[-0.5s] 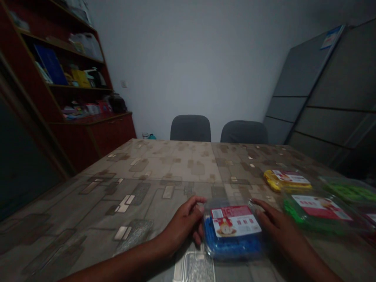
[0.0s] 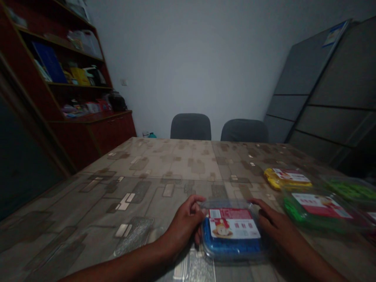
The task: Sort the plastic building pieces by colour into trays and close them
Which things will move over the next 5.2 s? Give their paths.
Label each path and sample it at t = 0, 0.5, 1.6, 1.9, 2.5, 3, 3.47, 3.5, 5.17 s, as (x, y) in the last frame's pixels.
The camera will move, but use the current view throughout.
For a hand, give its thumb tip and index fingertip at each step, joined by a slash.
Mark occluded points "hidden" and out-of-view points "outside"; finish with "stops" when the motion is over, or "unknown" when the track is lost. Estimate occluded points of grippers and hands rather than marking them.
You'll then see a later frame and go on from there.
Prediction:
clear tray of blue pieces: (233, 235) (233, 236) (231, 241) (232, 241) (229, 237) (230, 223) (243, 212) (244, 211) (275, 163)
clear lid with red and white label: (233, 224) (233, 225) (232, 231) (232, 230) (230, 228) (229, 213) (243, 203) (244, 202) (278, 159)
left hand: (210, 207)/(205, 203) (209, 209)/(205, 203) (208, 223)/(200, 207) (209, 224)/(201, 207) (205, 220)/(201, 212) (210, 216)/(202, 203) (226, 206)/(213, 194) (227, 205)/(214, 194) (221, 216)/(218, 204)
right hand: (254, 214)/(247, 204) (247, 201)/(248, 212) (264, 238)/(250, 221) (266, 243)/(246, 227) (263, 232)/(251, 231) (258, 215)/(258, 229) (270, 208)/(262, 203) (273, 207)/(265, 201) (287, 150)/(290, 149)

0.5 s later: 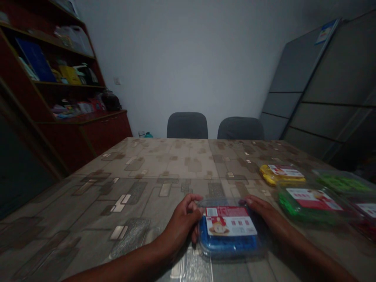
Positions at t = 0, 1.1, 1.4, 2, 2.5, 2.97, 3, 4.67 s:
clear tray of blue pieces: (230, 233) (228, 237) (228, 237) (226, 234) (226, 220) (239, 209) (240, 207) (270, 159)
clear lid with red and white label: (230, 222) (229, 227) (229, 227) (227, 225) (226, 210) (239, 200) (240, 199) (272, 155)
left hand: (206, 207)/(201, 202) (204, 221)/(197, 206) (206, 222)/(197, 205) (201, 218)/(198, 210) (207, 214)/(199, 202) (221, 203)/(209, 192) (223, 203)/(211, 192) (218, 214)/(215, 202)
right hand: (243, 198)/(244, 208) (260, 233)/(246, 217) (262, 238)/(242, 223) (258, 227)/(247, 226) (253, 211)/(254, 224) (265, 204)/(258, 199) (267, 202)/(260, 197) (282, 147)/(284, 145)

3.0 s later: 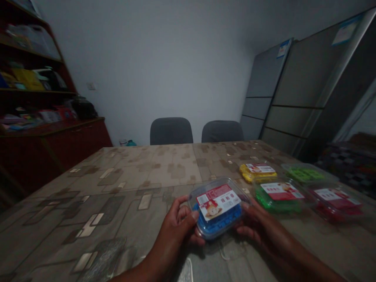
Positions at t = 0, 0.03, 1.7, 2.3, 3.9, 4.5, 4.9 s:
clear tray of blue pieces: (219, 211) (220, 209) (249, 159) stops
clear lid with red and white label: (218, 202) (219, 200) (251, 155) stops
clear lidded tray of dark green pieces: (280, 197) (280, 197) (280, 197) (280, 197) (280, 197) (249, 204) (226, 209)
left hand: (200, 208)/(190, 198) (201, 208)/(192, 198) (199, 219)/(197, 207) (190, 224)/(191, 215) outside outside/(265, 273) (189, 266)/(179, 203)
right hand: (241, 202)/(236, 199) (243, 201)/(238, 197) (257, 146)/(259, 145) (225, 234)/(214, 229) (296, 189)/(294, 186) unknown

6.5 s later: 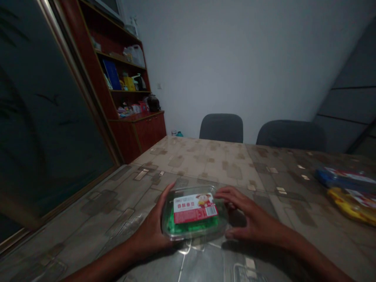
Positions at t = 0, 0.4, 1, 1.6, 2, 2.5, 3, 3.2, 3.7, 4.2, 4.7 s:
clear lidded tray of dark green pieces: (194, 214) (198, 221) (199, 221) (207, 238) (204, 234) (195, 214) (195, 215) (197, 221) (203, 238) (206, 234) (209, 232)
left hand: (186, 238)/(172, 183) (187, 250)/(176, 187) (184, 245)/(172, 181) (188, 271)/(193, 203) (182, 266)/(189, 204) (178, 235)/(179, 192) (179, 244)/(179, 195) (172, 269)/(176, 206) (172, 235)/(176, 224) (180, 235)/(184, 226) (179, 231)/(184, 225)
right hand: (225, 227)/(215, 200) (218, 200)/(219, 197) (221, 203)/(220, 201) (191, 202)/(193, 205) (200, 199)/(197, 202) (225, 233)/(218, 224) (227, 236)/(217, 224) (234, 220)/(225, 202) (216, 207)/(209, 203) (224, 259)/(217, 250) (241, 257)/(222, 241)

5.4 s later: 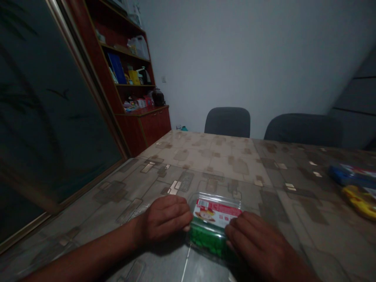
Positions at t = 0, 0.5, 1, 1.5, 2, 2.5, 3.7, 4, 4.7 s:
clear lidded tray of dark green pieces: (214, 224) (216, 225) (203, 202) (203, 198) (203, 196) (202, 195) (204, 203) (205, 205) (205, 214)
left hand: (189, 230)/(196, 223) (198, 236)/(194, 181) (194, 222)/(185, 175) (202, 215)/(182, 174) (203, 214)/(180, 175) (202, 211)/(180, 173) (197, 211)/(184, 176) (196, 215)/(184, 176) (190, 249)/(182, 187)
right hand: (234, 239)/(225, 241) (241, 230)/(229, 223) (201, 220)/(194, 212) (207, 215)/(200, 206) (198, 210)/(191, 204) (199, 210)/(193, 204) (241, 207)/(232, 199) (244, 211)/(233, 205) (241, 200)/(231, 195)

